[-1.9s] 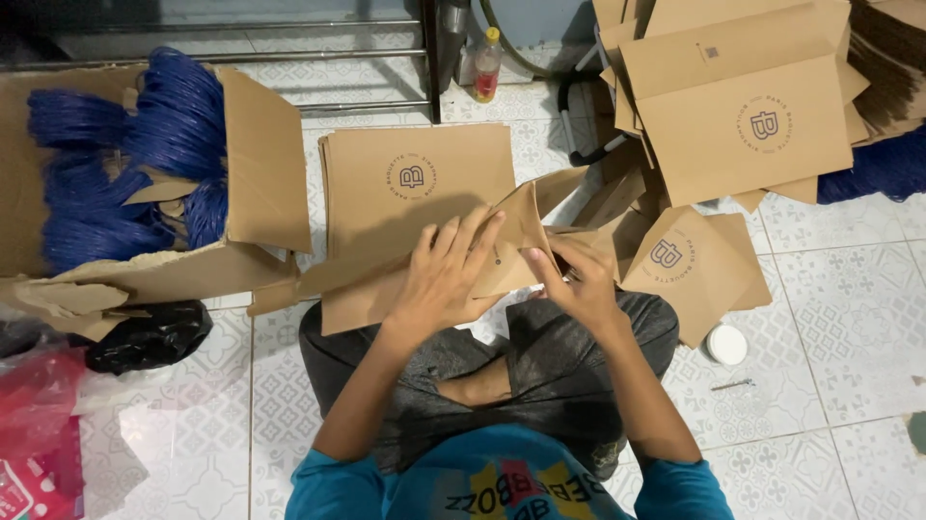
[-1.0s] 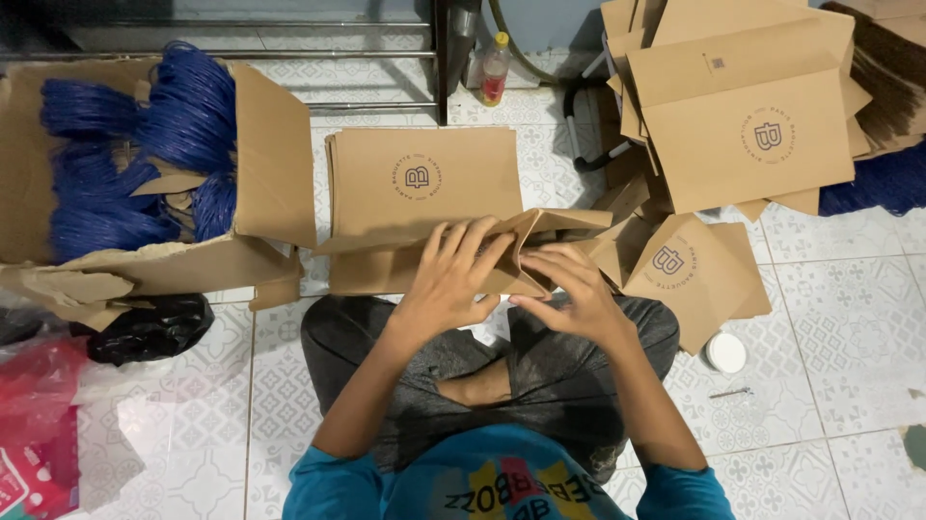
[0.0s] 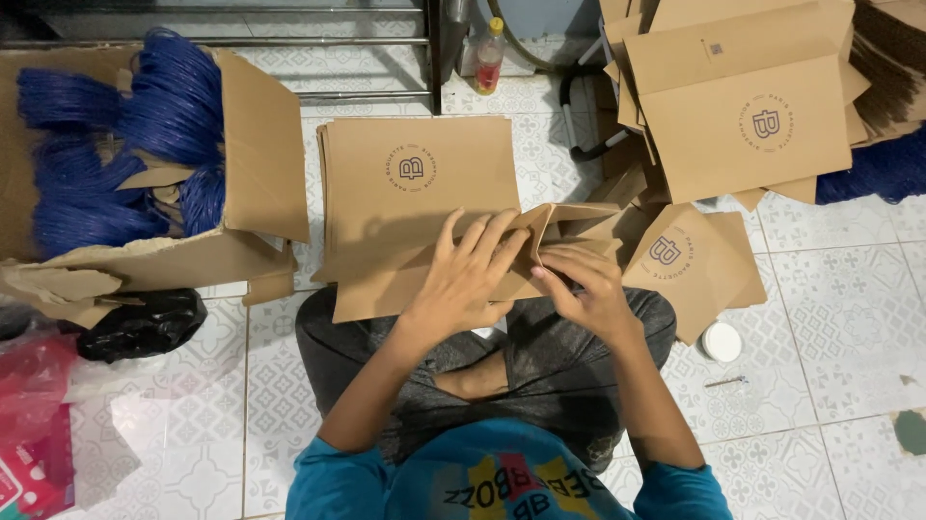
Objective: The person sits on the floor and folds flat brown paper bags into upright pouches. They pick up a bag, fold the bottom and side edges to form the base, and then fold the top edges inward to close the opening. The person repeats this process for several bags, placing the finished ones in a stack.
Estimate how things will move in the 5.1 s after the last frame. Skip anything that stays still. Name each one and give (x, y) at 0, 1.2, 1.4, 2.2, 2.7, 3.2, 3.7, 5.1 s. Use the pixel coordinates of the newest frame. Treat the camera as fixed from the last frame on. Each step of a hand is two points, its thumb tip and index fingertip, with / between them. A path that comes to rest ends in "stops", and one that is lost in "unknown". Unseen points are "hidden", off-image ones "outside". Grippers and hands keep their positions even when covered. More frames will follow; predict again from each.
brown paper bag with logo: (477, 261) (492, 272) (494, 275) (492, 279) (492, 277) (495, 287) (505, 277) (490, 163)
left hand: (505, 294)/(521, 233) (529, 284)/(527, 264) (533, 286)/(537, 258) (546, 255)/(541, 245) (542, 264)/(543, 253) (532, 267)/(536, 270) (525, 267)/(529, 255) (322, 159)/(338, 137)
right hand: (537, 265)/(536, 258) (536, 282)/(537, 251) (539, 285)/(544, 262) (551, 266)/(554, 255) (552, 269)/(546, 263) (544, 305)/(557, 238) (552, 270)/(557, 251) (546, 257)/(536, 245)

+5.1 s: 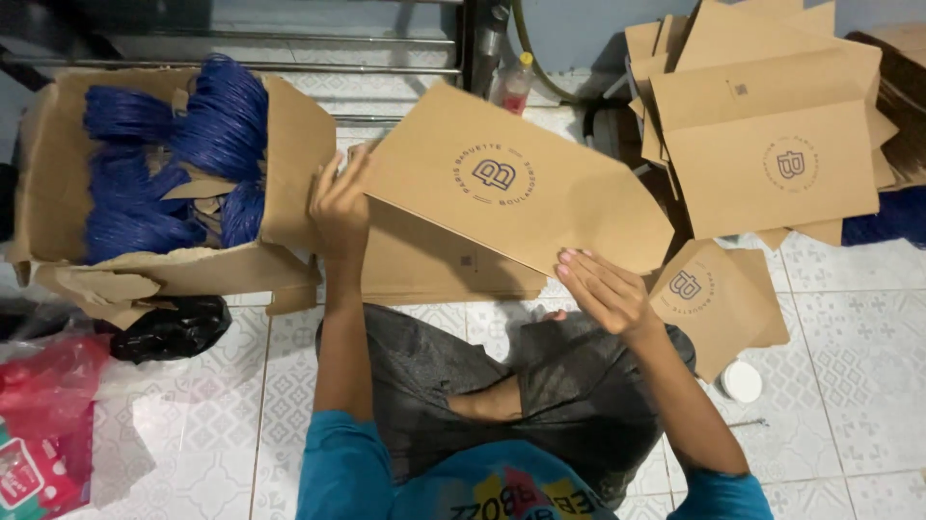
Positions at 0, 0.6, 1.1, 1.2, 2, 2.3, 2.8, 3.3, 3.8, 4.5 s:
brown paper bag with logo: (518, 188) (453, 219) (434, 219) (434, 216) (436, 214) (436, 217) (433, 218) (436, 219) (435, 220) (438, 210)
left hand: (359, 176)/(375, 157) (433, 255)/(431, 236) (427, 245)/(421, 220) (429, 243)/(422, 221) (417, 181)/(403, 161) (429, 279)/(431, 247) (403, 242)/(395, 233) (422, 257)/(418, 228) (431, 243)/(421, 223) (415, 253)/(421, 233)
right hand: (568, 281)/(558, 269) (431, 289)/(433, 282) (443, 243)/(441, 221) (433, 224)/(429, 204) (457, 243)/(446, 214) (482, 285)/(463, 245) (473, 234)/(476, 227) (471, 234)/(457, 213) (436, 236)/(443, 210) (468, 241)/(458, 225)

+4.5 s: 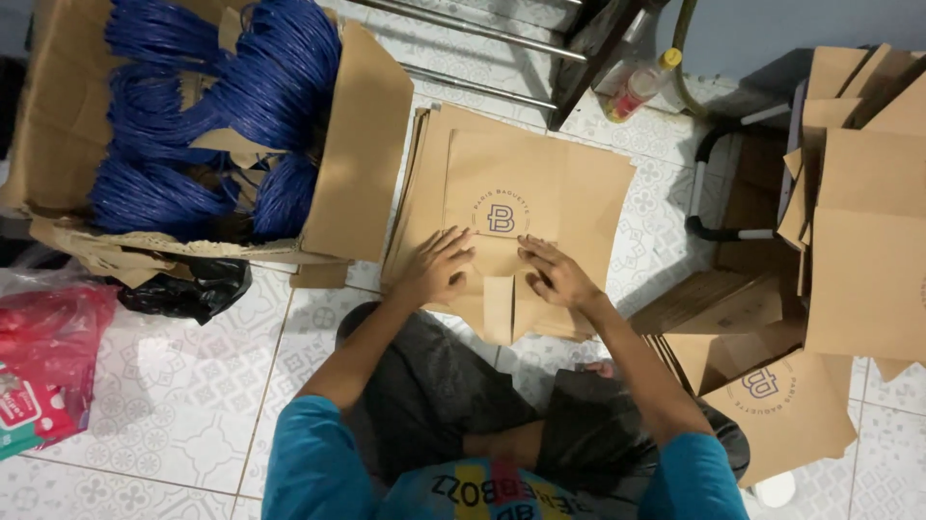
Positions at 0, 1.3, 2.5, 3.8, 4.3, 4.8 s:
brown paper bag with logo: (502, 231) (498, 227) (495, 241) (508, 247) (519, 239) (521, 230)
left hand: (463, 276)/(475, 254) (459, 262)/(461, 240) (459, 351)/(465, 278) (467, 320)/(466, 308) (460, 301)/(467, 297) (473, 297)/(480, 259)
right hand: (529, 278)/(520, 255) (478, 261)/(471, 245) (513, 345)/(514, 292) (542, 332)/(544, 323) (543, 326)/(550, 319) (544, 316)/(550, 307)

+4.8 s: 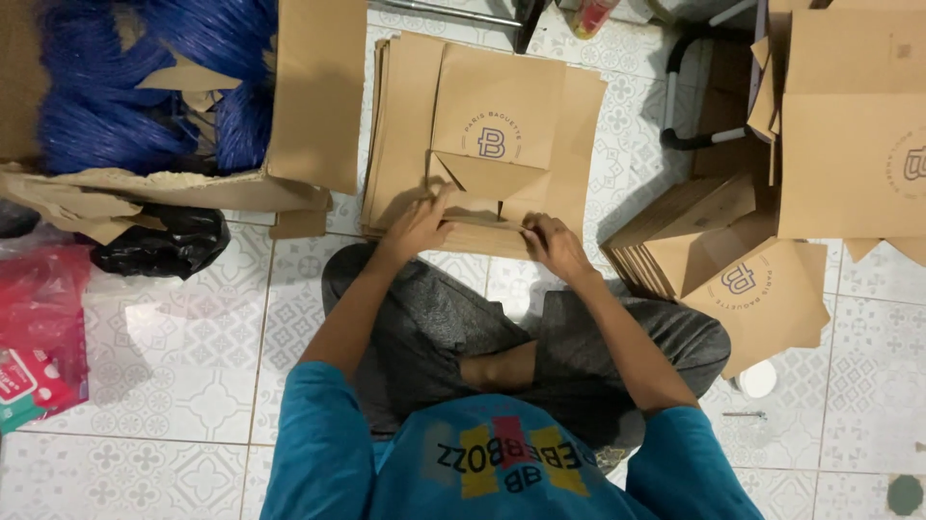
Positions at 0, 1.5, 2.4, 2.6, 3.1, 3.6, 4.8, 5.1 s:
brown paper bag with logo: (492, 147) (481, 138) (518, 156) (556, 169) (702, 160) outside stops
brown paper bag with logo: (574, 152) (574, 152) (574, 152) (574, 152) (574, 152) (574, 152) (481, 157) (481, 166)
left hand: (451, 225)/(454, 185) (427, 208)/(446, 191) (488, 226)/(460, 182) (514, 261)/(493, 218) (568, 269)/(543, 202) (525, 278)/(504, 238) (411, 197)/(396, 169) (396, 192)/(394, 183)
right hand: (521, 231)/(527, 223) (519, 220)/(531, 184) (525, 226)/(548, 198) (550, 242)/(572, 222) (662, 250)/(710, 229) (827, 162)/(861, 169) (553, 213)/(573, 188) (557, 202)/(581, 189)

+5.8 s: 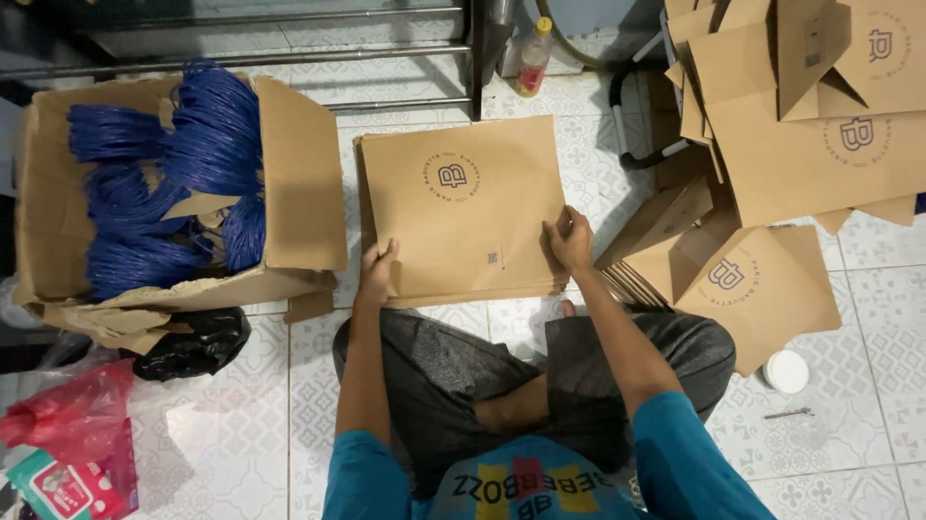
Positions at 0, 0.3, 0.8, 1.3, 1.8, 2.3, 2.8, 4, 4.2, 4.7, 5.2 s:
brown paper bag with logo: (463, 208) (464, 207) (465, 231) (459, 226) (458, 230) (465, 220) (481, 212) (469, 218) (471, 216) (474, 226) (486, 229)
left hand: (392, 237)/(393, 239) (393, 242)/(394, 243) (380, 245)/(382, 247) (373, 242)/(366, 243) (371, 231)/(349, 239) (385, 244)/(344, 235) (471, 298)/(457, 290) (419, 302)/(425, 292) (420, 302)/(425, 291) (481, 323)/(464, 304) (448, 309)/(456, 294)
right hand: (547, 223)/(567, 207) (551, 221)/(564, 209) (560, 234)/(560, 250) (548, 251)/(548, 245) (544, 252)/(541, 245) (556, 224)/(553, 222) (515, 284)/(525, 273) (475, 300)/(494, 280) (479, 296)/(499, 278) (488, 306)/(487, 305) (481, 307)/(481, 303)

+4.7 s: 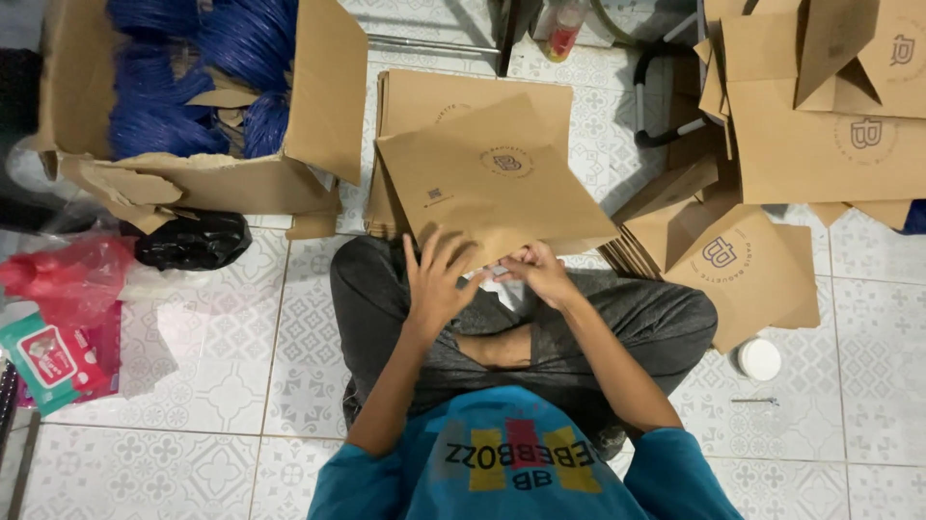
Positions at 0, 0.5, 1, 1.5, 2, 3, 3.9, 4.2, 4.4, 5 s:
brown paper bag with logo: (495, 183) (508, 185) (498, 202) (470, 204) (492, 231) (504, 175) (561, 204) (557, 198) (540, 181) (516, 189)
left hand: (490, 270)/(477, 249) (462, 247)/(473, 232) (458, 249)/(467, 233) (495, 250)/(445, 254) (461, 244)/(434, 227) (507, 257)/(497, 243) (374, 150)/(388, 162) (448, 210)/(433, 192) (413, 201)/(403, 187) (398, 196)/(387, 175)
right hand: (499, 257)/(498, 256) (496, 248)/(496, 244) (510, 239)/(507, 231) (483, 227)/(482, 228) (497, 189)/(491, 186) (543, 184)/(522, 185) (573, 243)/(592, 221) (624, 255)/(660, 228) (653, 203)/(694, 177) (625, 200)/(623, 196)

